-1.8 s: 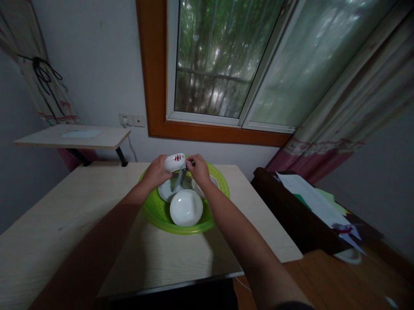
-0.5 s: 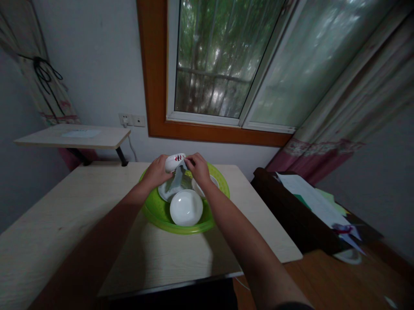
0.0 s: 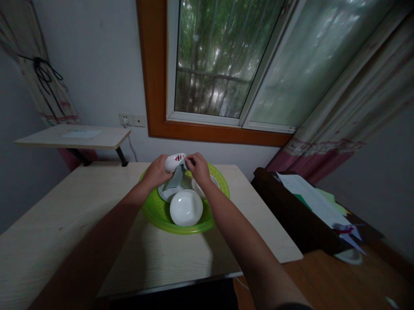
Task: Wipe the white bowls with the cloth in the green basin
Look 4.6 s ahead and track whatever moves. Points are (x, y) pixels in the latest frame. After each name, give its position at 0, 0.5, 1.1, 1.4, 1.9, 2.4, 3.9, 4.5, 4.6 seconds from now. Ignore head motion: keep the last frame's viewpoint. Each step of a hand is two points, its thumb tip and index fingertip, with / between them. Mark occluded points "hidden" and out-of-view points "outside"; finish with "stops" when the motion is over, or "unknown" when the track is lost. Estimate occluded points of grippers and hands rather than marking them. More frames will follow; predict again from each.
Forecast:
gray dishcloth: (177, 177) (179, 176) (186, 170) (189, 171) (192, 162) (190, 164) (177, 153) (179, 156) (172, 154)
right hand: (185, 160)/(185, 160) (176, 168)/(176, 167) (190, 158)/(190, 156) (192, 157)/(192, 153) (178, 168)/(187, 149) (178, 170)/(185, 150) (180, 166)/(172, 156) (180, 165)/(173, 156) (176, 169)/(168, 159)

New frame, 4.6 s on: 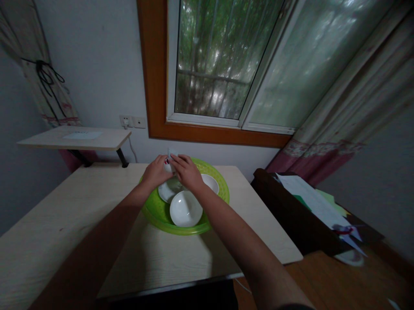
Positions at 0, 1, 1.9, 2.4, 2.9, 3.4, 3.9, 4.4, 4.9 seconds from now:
white bowl with red pattern: (170, 164) (167, 162) (166, 155) (164, 156) (169, 153) (175, 158) (176, 160) (170, 158) (167, 156)
gray dishcloth: (173, 155) (169, 156) (178, 158) (172, 153) (178, 172) (190, 165) (190, 164) (181, 157) (179, 161)
left hand: (172, 172)/(170, 159) (170, 170)/(167, 158) (170, 164)/(161, 153) (169, 163)/(161, 153) (171, 163)/(159, 153) (174, 169)/(165, 155) (174, 170)/(169, 155) (172, 167)/(163, 155) (170, 164)/(159, 155)
right hand: (176, 170)/(168, 160) (175, 171)/(166, 160) (182, 165)/(175, 153) (176, 170)/(166, 160) (182, 163)/(182, 154) (179, 168)/(187, 151) (179, 170)/(186, 151) (185, 166)/(180, 153) (185, 168)/(176, 155)

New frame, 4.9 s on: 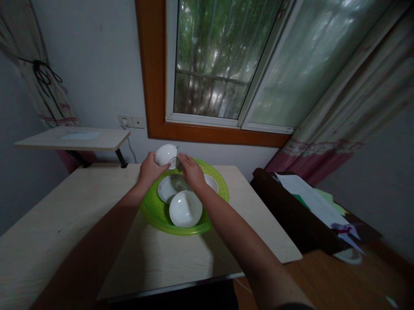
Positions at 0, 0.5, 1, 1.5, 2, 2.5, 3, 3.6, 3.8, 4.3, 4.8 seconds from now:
white bowl with red pattern: (166, 156) (167, 156) (165, 155) (166, 156) (165, 156) (165, 156) (168, 164) (170, 166) (168, 165) (169, 164) (173, 164)
gray dishcloth: (179, 161) (179, 163) (174, 156) (173, 158) (177, 164) (174, 161) (170, 158) (178, 167) (170, 158) (176, 158) (183, 170)
left hand: (169, 165)/(158, 155) (170, 165)/(159, 156) (169, 165)/(159, 155) (169, 165)/(159, 156) (169, 165)/(159, 156) (169, 165)/(159, 156) (171, 171)/(168, 160) stops
right hand: (184, 168)/(175, 155) (184, 168)/(175, 155) (182, 169)/(171, 158) (182, 171)/(169, 160) (184, 170)/(172, 159) (182, 169)/(172, 157) (179, 172)/(167, 162) (180, 169)/(171, 159) (176, 173)/(164, 163) (178, 170)/(169, 160) (186, 164)/(180, 155)

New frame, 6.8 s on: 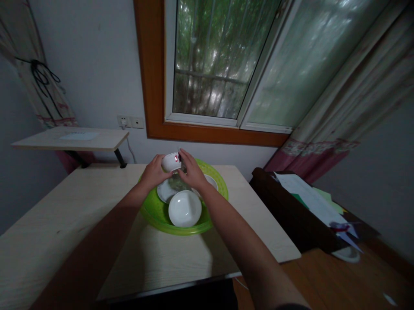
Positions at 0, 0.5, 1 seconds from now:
gray dishcloth: (182, 165) (176, 172) (170, 157)
right hand: (179, 171)/(178, 152) (177, 167)/(172, 155) (172, 174)/(164, 162)

